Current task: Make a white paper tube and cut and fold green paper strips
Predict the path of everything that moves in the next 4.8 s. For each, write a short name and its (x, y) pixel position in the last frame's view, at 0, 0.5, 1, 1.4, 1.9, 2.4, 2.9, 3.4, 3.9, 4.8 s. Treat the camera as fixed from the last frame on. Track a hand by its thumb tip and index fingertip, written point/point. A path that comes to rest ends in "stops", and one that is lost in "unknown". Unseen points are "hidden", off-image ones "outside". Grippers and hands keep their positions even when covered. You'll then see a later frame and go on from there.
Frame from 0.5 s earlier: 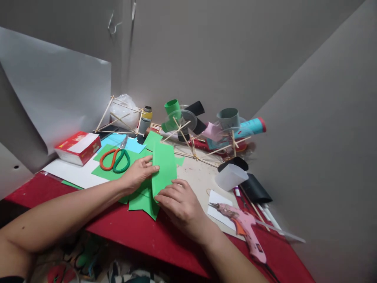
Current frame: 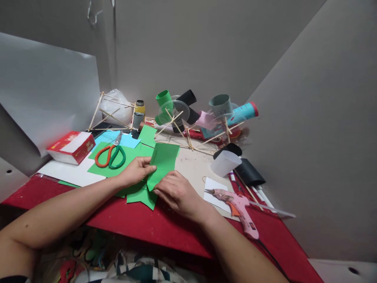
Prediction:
green paper strip: (163, 164) (167, 173) (165, 179) (168, 177) (168, 183) (168, 160) (168, 162) (179, 166) (177, 168) (169, 171)
left hand: (161, 169)/(157, 171) (163, 177)/(163, 179) (164, 179)/(164, 175) (161, 163)/(159, 163) (164, 176)/(153, 181) (157, 157)/(152, 165) (158, 159)/(149, 169) (159, 173)/(153, 182) (164, 167)/(157, 173) (158, 163)/(152, 170)
right hand: (155, 191)/(155, 194) (163, 177)/(162, 181) (164, 174)/(162, 179) (172, 166)/(171, 174) (168, 168)/(166, 173) (171, 167)/(166, 162) (187, 156)/(179, 168) (186, 155)/(183, 154) (181, 160)/(181, 157) (177, 173)/(167, 167)

